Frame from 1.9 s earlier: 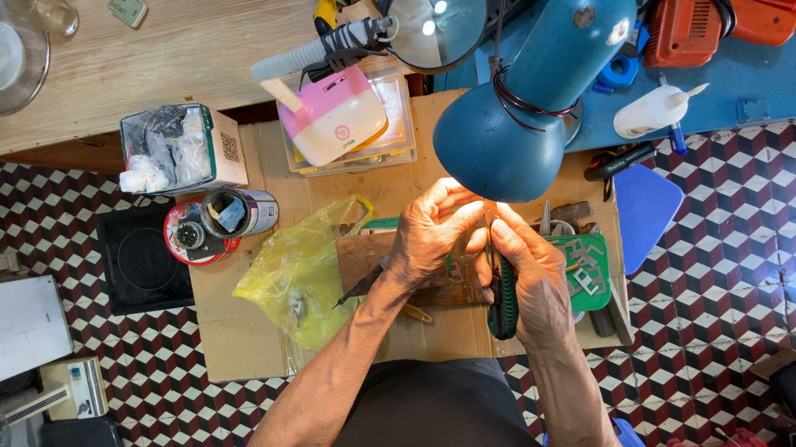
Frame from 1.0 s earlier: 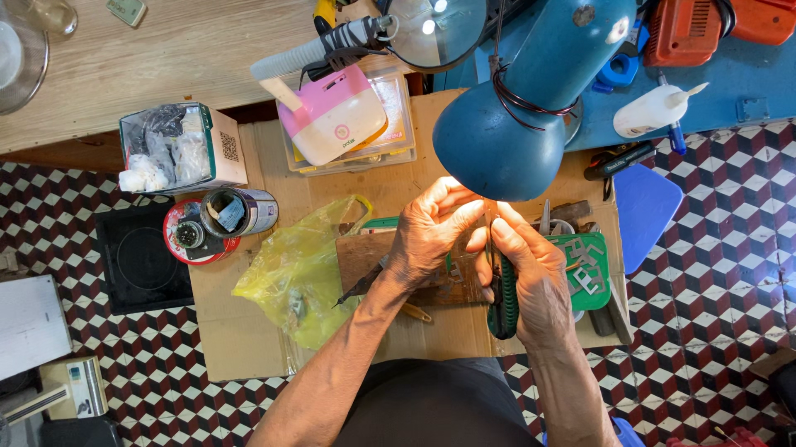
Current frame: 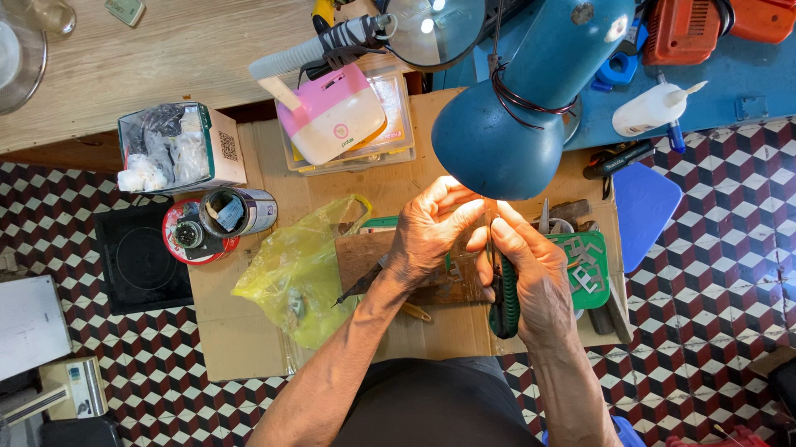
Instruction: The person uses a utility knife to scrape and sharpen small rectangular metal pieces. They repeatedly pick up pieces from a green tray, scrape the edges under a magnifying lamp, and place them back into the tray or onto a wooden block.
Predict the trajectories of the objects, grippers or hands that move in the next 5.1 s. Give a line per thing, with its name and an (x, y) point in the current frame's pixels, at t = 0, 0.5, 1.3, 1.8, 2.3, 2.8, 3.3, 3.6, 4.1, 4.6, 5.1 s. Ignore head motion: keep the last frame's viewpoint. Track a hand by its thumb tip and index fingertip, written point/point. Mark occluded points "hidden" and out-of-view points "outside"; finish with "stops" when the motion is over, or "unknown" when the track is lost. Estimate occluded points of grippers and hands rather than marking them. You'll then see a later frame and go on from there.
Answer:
right hand: (504, 227)/(489, 199) (504, 228)/(490, 197) (499, 227)/(487, 196) (478, 234)/(485, 202) (491, 232)/(485, 200) (496, 230)/(486, 200) (498, 230)/(489, 198) (499, 229)/(488, 197) (497, 225)/(480, 202) (492, 231)/(486, 201) (499, 228)/(489, 200)

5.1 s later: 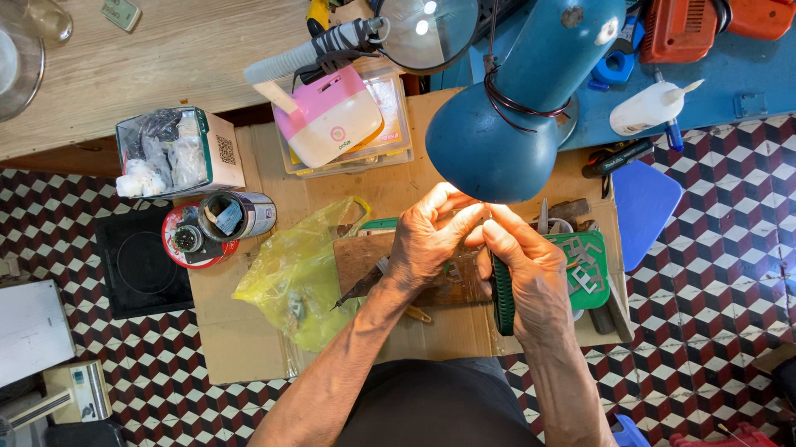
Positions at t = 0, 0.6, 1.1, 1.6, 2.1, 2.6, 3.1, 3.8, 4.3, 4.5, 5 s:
green and black utility knife: (501, 279) (502, 278) (494, 278) (496, 277) (499, 277) (496, 273) (496, 272) (489, 280) (480, 288) (485, 290) (462, 288)
small thin metal piece: hidden hidden (481, 208) (480, 206) (484, 204) (485, 209) (485, 209) (473, 203) (472, 215) (463, 224) (378, 233)
left hand: (478, 211)/(477, 193) (476, 205)/(480, 191) (467, 203)/(474, 191) (466, 201)/(473, 190) (472, 201)/(476, 191) (472, 202)/(476, 195) (471, 204)/(476, 197) (456, 203)/(464, 184) (457, 218)/(460, 190) (433, 220)/(445, 199) (363, 225)/(378, 216)
right hand: (495, 230)/(484, 201) (494, 226)/(482, 200) (478, 231)/(480, 195) (483, 226)/(476, 196) (492, 226)/(482, 194) (488, 228)/(479, 198) (488, 229)/(482, 195) (482, 236)/(475, 204) (470, 244)/(461, 218) (481, 247)/(467, 226) (447, 250)/(436, 246)

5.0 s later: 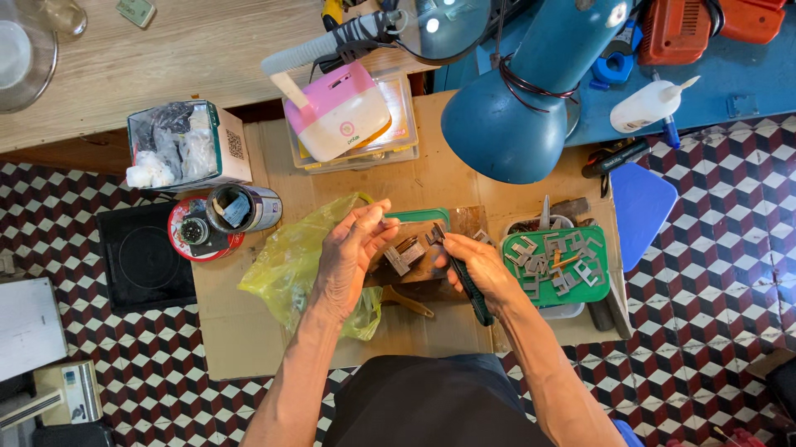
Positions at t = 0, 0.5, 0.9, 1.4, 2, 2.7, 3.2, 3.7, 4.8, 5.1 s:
green and black utility knife: (465, 279) (480, 289) (492, 267) (504, 258) (499, 258) (501, 257) (499, 263) (490, 330) (474, 323) (474, 323)
small thin metal piece: (387, 220) (407, 215) (468, 182) hidden hidden hidden (470, 195) (371, 258) (421, 268) (415, 265)
left hand: (374, 211)/(387, 205) (394, 203)/(410, 201) (452, 182)/(466, 185) (476, 192)/(485, 180) (470, 191)/(475, 169) (477, 189)/(483, 170) (465, 211)/(465, 196) (373, 275)/(369, 257) (402, 280)/(378, 240) (400, 272)/(382, 245)
right hand: (451, 242)/(439, 239) (463, 246)/(450, 245) (488, 226)/(475, 191) (502, 210)/(482, 189) (500, 208)/(475, 180) (505, 209)/(484, 178) (490, 220)/(479, 205) (463, 323)/(465, 312) (427, 277)/(432, 268) (420, 275)/(425, 268)

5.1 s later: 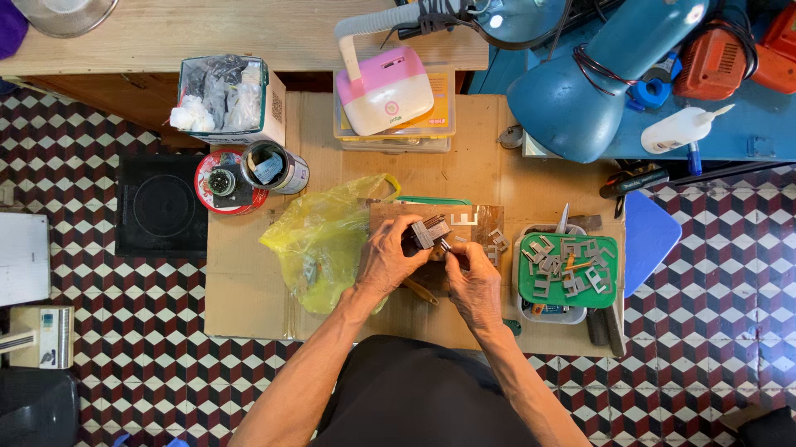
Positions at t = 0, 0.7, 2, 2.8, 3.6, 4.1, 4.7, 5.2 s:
small transformer with laminated core: (429, 232) (434, 231) (461, 246) (424, 248) (424, 240) (420, 245) (432, 247) (432, 247)
left hand: (429, 250)/(417, 221) (434, 250)/(420, 224) (450, 265)/(450, 246) (430, 265)/(418, 237) (429, 254)/(419, 221) (427, 265)/(413, 216) (552, 306)/(533, 288) (552, 291)/(534, 276)
right hand: (448, 255)/(454, 249) (450, 251)/(453, 241) (465, 260)/(482, 232) (484, 307)/(483, 301) (513, 313)/(511, 309) (585, 297)/(600, 284) (591, 295)/(595, 292) (596, 293)/(595, 287)

